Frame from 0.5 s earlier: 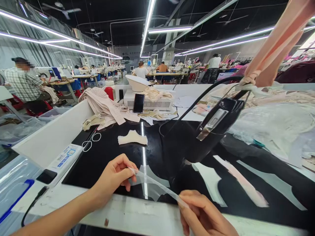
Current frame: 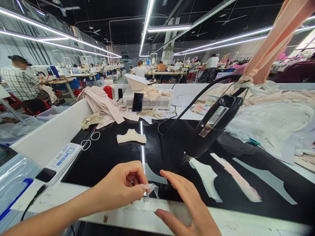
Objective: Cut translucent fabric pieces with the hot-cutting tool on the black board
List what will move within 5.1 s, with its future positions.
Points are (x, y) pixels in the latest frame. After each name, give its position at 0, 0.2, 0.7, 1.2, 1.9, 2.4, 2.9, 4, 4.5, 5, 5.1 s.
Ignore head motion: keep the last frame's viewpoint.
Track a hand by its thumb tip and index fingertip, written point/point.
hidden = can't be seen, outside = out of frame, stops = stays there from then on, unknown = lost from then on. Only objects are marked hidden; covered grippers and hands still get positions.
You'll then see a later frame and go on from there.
black hot-cutting tool: (215, 126) (215, 126) (215, 126) (215, 126) (215, 126) (215, 126) (215, 126) hidden (186, 121) (186, 127) (187, 128)
narrow translucent fabric piece: (150, 188) (152, 186) (154, 183) (149, 178) (145, 174) (144, 174) (148, 174) stops
left hand: (148, 191)/(143, 188) (153, 187)/(146, 184) (157, 179)/(149, 186) (153, 178)/(147, 183) (139, 176)/(137, 181) (139, 176)/(136, 181) (150, 180)/(150, 180) (156, 191)/(147, 180) stops
right hand: (161, 202)/(162, 173) (152, 188)/(148, 188) (160, 178)/(159, 182) (155, 177)/(155, 184) (152, 175)/(147, 173) stops

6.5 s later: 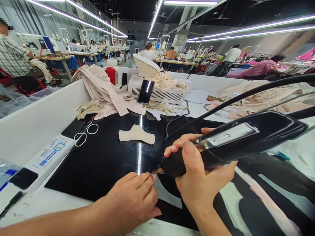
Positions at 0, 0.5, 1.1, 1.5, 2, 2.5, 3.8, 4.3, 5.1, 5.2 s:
black hot-cutting tool: (229, 143) (233, 141) outside outside outside (247, 160) (204, 150) stops
narrow translucent fabric piece: (160, 191) (160, 191) (160, 191) (160, 191) (163, 195) (148, 190) (136, 197) stops
translucent peaked fabric piece: (159, 188) (159, 188) (159, 188) (159, 188) (163, 194) (148, 188) (136, 196) stops
left hand: (163, 211)/(154, 189) (162, 209)/(154, 190) (160, 212)/(158, 191) (161, 212)/(158, 191) (156, 204)/(160, 190) (130, 193)/(134, 178) (129, 188)/(131, 186) (128, 198)/(132, 191) (123, 194)/(128, 190) (122, 191)/(127, 189)
right hand: (181, 135)/(204, 131) (184, 136)/(207, 131) (236, 168)/(269, 160) (240, 171)/(270, 164) (245, 180)/(277, 170) (191, 170)/(224, 153) (155, 159)/(185, 143) (157, 160)/(184, 149) (152, 155)/(176, 140) (153, 158)/(176, 141)

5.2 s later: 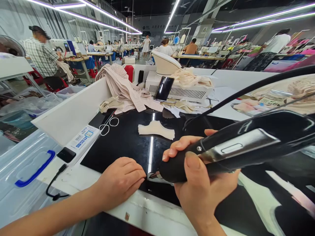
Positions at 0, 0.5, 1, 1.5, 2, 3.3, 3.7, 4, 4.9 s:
black hot-cutting tool: (236, 147) (273, 146) (298, 153) (262, 147) (262, 150) (314, 158) (290, 157) (277, 150) (256, 146)
narrow translucent fabric piece: (158, 178) (158, 178) (158, 178) (158, 178) (158, 178) (164, 175) (159, 175) (158, 170) (157, 172)
translucent peaked fabric piece: (158, 178) (158, 178) (158, 178) (158, 178) (158, 178) (165, 174) (160, 174) (159, 169) (157, 170)
left hand: (144, 178)/(148, 178) (148, 182)/(151, 182) (159, 191)/(173, 174) (157, 198)/(172, 175) (156, 202)/(173, 175) (146, 160)/(146, 163) (155, 183)/(164, 174) (156, 179)/(165, 166) (156, 194)/(169, 170)
right hand: (184, 145)/(208, 133) (207, 144)/(239, 131) (223, 145)/(260, 134) (205, 142)/(235, 132) (205, 144)/(232, 133) (235, 146)/(271, 136) (219, 150)/(248, 137) (212, 144)/(242, 136) (200, 139)/(232, 130)

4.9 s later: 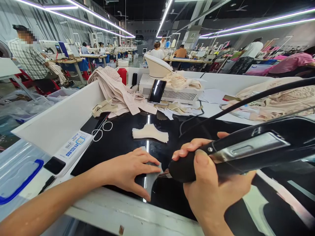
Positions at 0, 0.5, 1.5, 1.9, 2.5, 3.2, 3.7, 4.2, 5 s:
black hot-cutting tool: (244, 149) (242, 149) (240, 173) (270, 165) (257, 155) (259, 166) (273, 161) (267, 170) (301, 167)
narrow translucent fabric piece: (152, 176) (152, 176) (152, 176) (156, 170) (157, 185) (158, 182) (160, 177) (159, 178) (166, 181)
translucent peaked fabric piece: (153, 174) (153, 174) (153, 174) (157, 169) (157, 183) (159, 181) (161, 175) (160, 176) (166, 180)
left hand: (151, 200)/(164, 174) (150, 200)/(164, 174) (149, 199)/(163, 176) (149, 173)/(152, 175) (153, 193)/(160, 185) (152, 192)/(161, 184) (151, 199)/(163, 187) (151, 199)/(162, 187) (157, 201)/(167, 193)
right hand: (191, 144)/(221, 133) (189, 143)/(219, 134) (190, 164)/(212, 147) (211, 155)/(242, 142) (198, 149)/(225, 137) (199, 158)/(225, 145) (206, 152)/(233, 140) (200, 159)/(224, 143) (224, 154)/(262, 146)

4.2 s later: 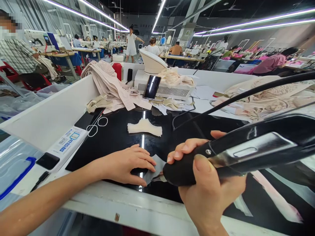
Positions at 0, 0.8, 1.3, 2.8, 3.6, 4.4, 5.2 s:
black hot-cutting tool: (244, 151) (267, 148) (259, 145) outside stops
narrow translucent fabric piece: (154, 168) (159, 171) (159, 171) (148, 165) (145, 126) hidden hidden
translucent peaked fabric piece: (155, 167) (159, 171) (159, 171) (148, 163) (145, 126) hidden hidden
left hand: (146, 188)/(156, 176) (151, 190)/(161, 182) (150, 189)/(161, 183) (145, 155)/(145, 159) (142, 122)/(144, 117) (153, 142)/(157, 141) (217, 202)/(217, 194)
right hand: (189, 147)/(211, 132) (211, 142)/(243, 134) (207, 141)/(236, 133) (160, 158)/(157, 159) (149, 123)/(151, 122) (218, 189)/(211, 184) (240, 193)/(225, 191)

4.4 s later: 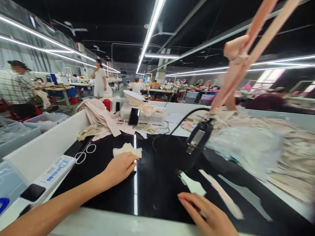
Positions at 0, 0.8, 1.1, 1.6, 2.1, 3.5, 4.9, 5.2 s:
translucent peaked fabric piece: hidden (196, 195) (196, 195) (201, 190) (210, 179) (136, 187) (144, 188) (145, 192)
left hand: (135, 164)/(139, 163) (190, 217)/(191, 210) (196, 226)/(192, 211) (198, 227)/(192, 214) (193, 218)/(197, 213) (135, 176)/(131, 177) (142, 192)/(136, 200) (134, 193)/(131, 203)
right hand: (188, 202)/(184, 200) (203, 202)/(197, 206) (200, 200)/(199, 205) (216, 185)/(207, 187) (237, 179)/(224, 179) (154, 193)/(150, 187) (153, 190)/(150, 196) (164, 201)/(158, 196)

